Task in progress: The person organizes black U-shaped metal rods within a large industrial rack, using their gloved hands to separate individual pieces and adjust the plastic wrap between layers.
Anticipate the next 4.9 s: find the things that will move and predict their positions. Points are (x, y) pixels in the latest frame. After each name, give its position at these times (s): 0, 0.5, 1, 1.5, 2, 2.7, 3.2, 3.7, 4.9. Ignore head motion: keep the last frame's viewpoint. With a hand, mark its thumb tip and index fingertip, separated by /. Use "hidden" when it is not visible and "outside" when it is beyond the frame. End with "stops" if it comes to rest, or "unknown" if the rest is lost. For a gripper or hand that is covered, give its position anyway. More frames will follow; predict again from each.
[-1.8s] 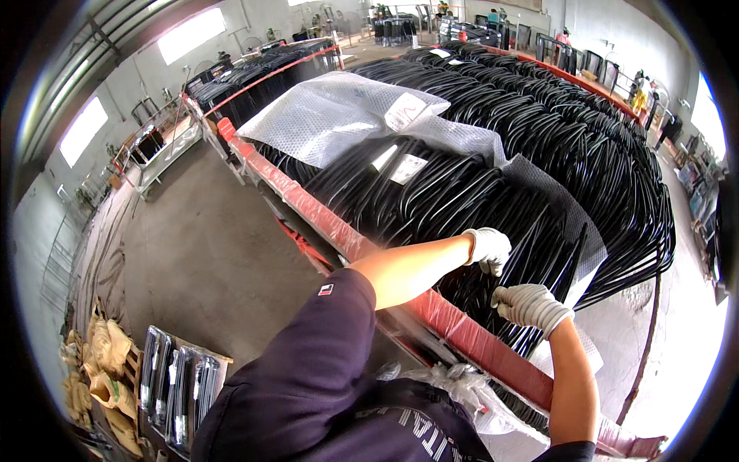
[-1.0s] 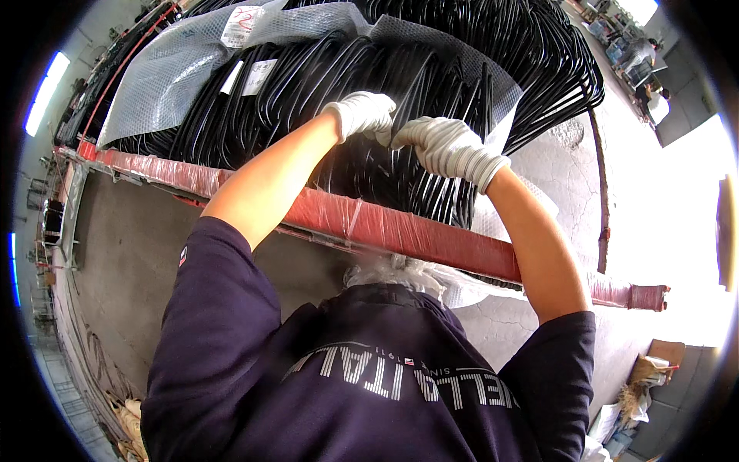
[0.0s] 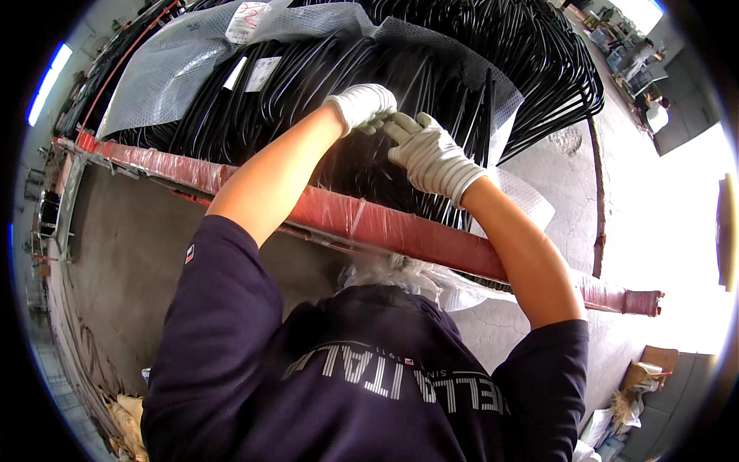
left hand: (396, 103)/(393, 110) (398, 101)/(388, 107) (397, 99)/(393, 111) (398, 100)/(385, 105) (409, 109)/(398, 116) (418, 109)/(411, 118) (422, 109)/(410, 119) (425, 110)/(413, 119) (429, 113)/(424, 123)

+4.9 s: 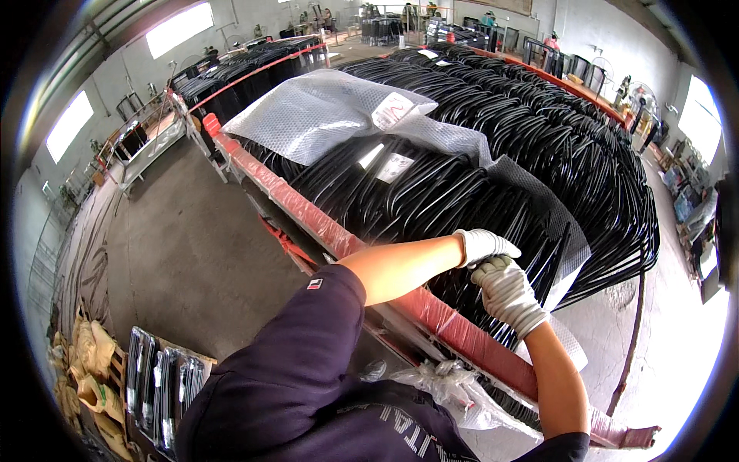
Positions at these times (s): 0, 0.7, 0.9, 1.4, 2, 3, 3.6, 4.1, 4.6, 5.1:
left hand: (517, 255)/(511, 262) (513, 252)/(494, 254) (506, 251)/(489, 259) (501, 248)/(488, 256) (497, 252)/(496, 249) (496, 239)/(482, 239) (504, 229)/(485, 237) (519, 246)/(512, 245) (435, 261)/(421, 255) (423, 260)/(393, 259)
right hand: (486, 287)/(476, 282) (487, 302)/(477, 293) (484, 303)/(476, 299) (484, 300)/(473, 298) (477, 304)/(468, 293) (479, 298)/(471, 296) (481, 299)/(474, 296) (478, 303)/(473, 299) (499, 286)/(501, 278) (496, 263)/(486, 254)

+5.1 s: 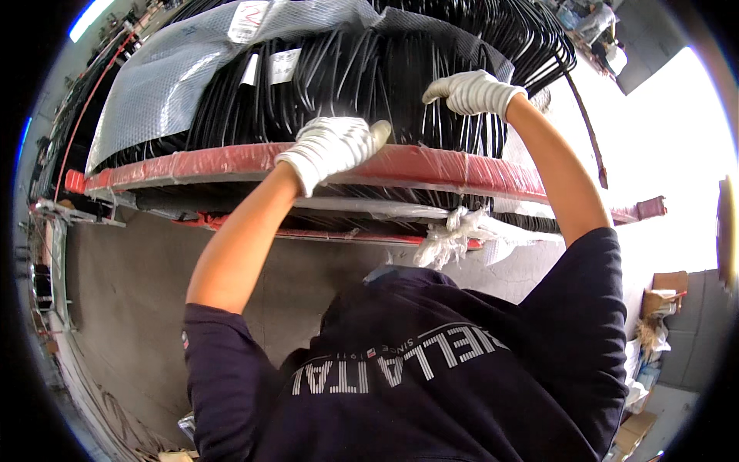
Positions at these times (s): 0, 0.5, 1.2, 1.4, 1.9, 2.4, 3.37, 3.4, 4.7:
left hand: (391, 127)/(351, 148) (416, 78)/(413, 86) (418, 78)/(412, 99) (419, 80)/(418, 98) (413, 76)/(407, 96) (408, 66)/(400, 93) (412, 81)/(402, 103) (413, 80)/(402, 102) (411, 80)/(395, 101)
right hand: (447, 101)/(429, 98) (421, 118)/(418, 117) (423, 128)/(414, 129) (423, 127)/(414, 127) (418, 120)/(405, 117) (424, 123)/(410, 120) (423, 125)/(419, 119) (424, 124)/(417, 120) (419, 135)/(413, 128)

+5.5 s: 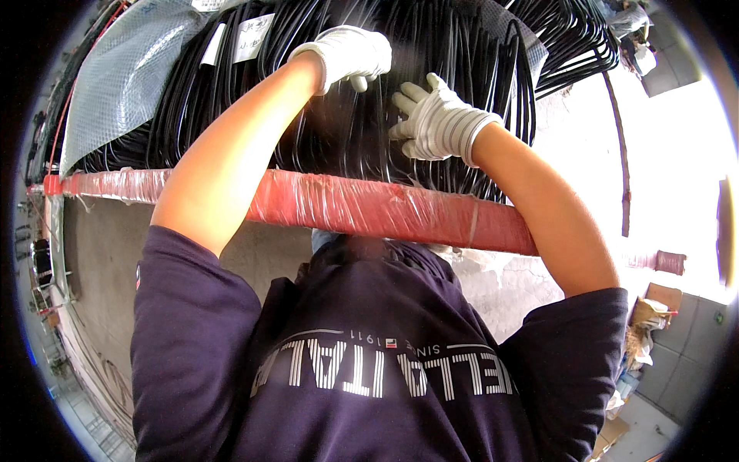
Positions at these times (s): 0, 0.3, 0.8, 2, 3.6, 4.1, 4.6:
left hand: (376, 71)/(384, 69) (372, 86)/(379, 84) (370, 93)/(378, 85) (392, 99)/(387, 103) (353, 104)/(348, 105) (337, 106)/(343, 116) outside/(382, 10)
right hand: (409, 147)/(398, 130) (408, 142)/(406, 126) (402, 140)/(383, 140) (411, 125)/(410, 125) (400, 132)/(387, 121) (406, 136)/(353, 128) (413, 141)/(368, 129)

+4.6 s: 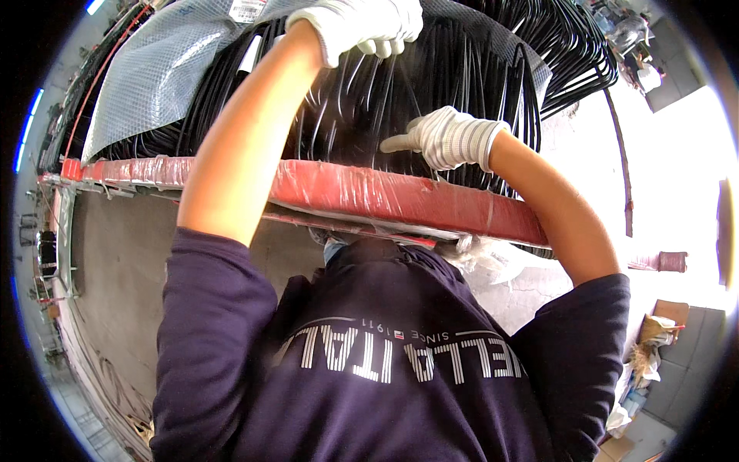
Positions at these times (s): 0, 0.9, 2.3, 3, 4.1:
black U-shaped metal rod: (402, 72) (329, 83) (345, 115) (361, 106) (366, 96)
left hand: (409, 22)/(411, 36) (315, 77)/(324, 79) (310, 129)/(328, 129) (329, 107)/(379, 101) (339, 113)/(382, 106)
right hand: (432, 154)/(392, 142) (376, 140)/(374, 136) (372, 141)/(370, 134) (339, 87)/(342, 99) (421, 46)/(417, 64)

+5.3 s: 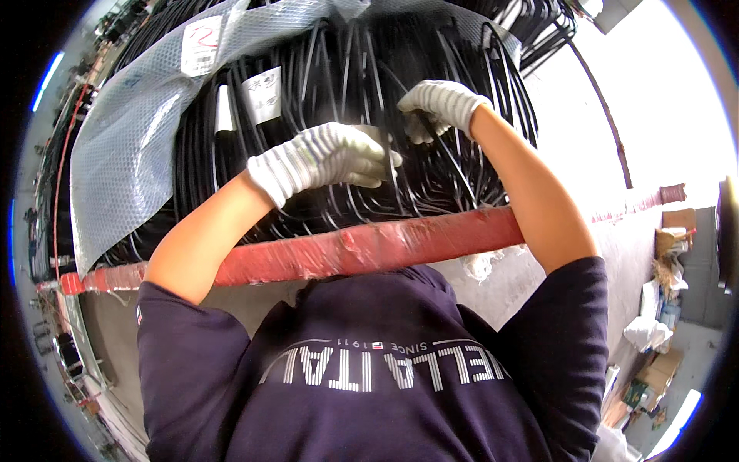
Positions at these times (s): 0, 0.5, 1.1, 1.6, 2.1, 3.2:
black U-shaped metal rod: (383, 125) (372, 110) (333, 71) (292, 31) outside outside
black U-shaped metal rod: (427, 125) hidden hidden hidden hidden (449, 149)
left hand: (377, 150)/(395, 143) (365, 129)/(388, 122) (317, 71)/(359, 67) (266, 53)/(321, 22) (307, 94)/(309, 54) (399, 100)/(410, 98)
right hand: (399, 109)/(403, 125) (373, 91)/(378, 104) (373, 185)/(348, 184) (349, 229)/(341, 229) (242, 178)/(207, 170) unknown

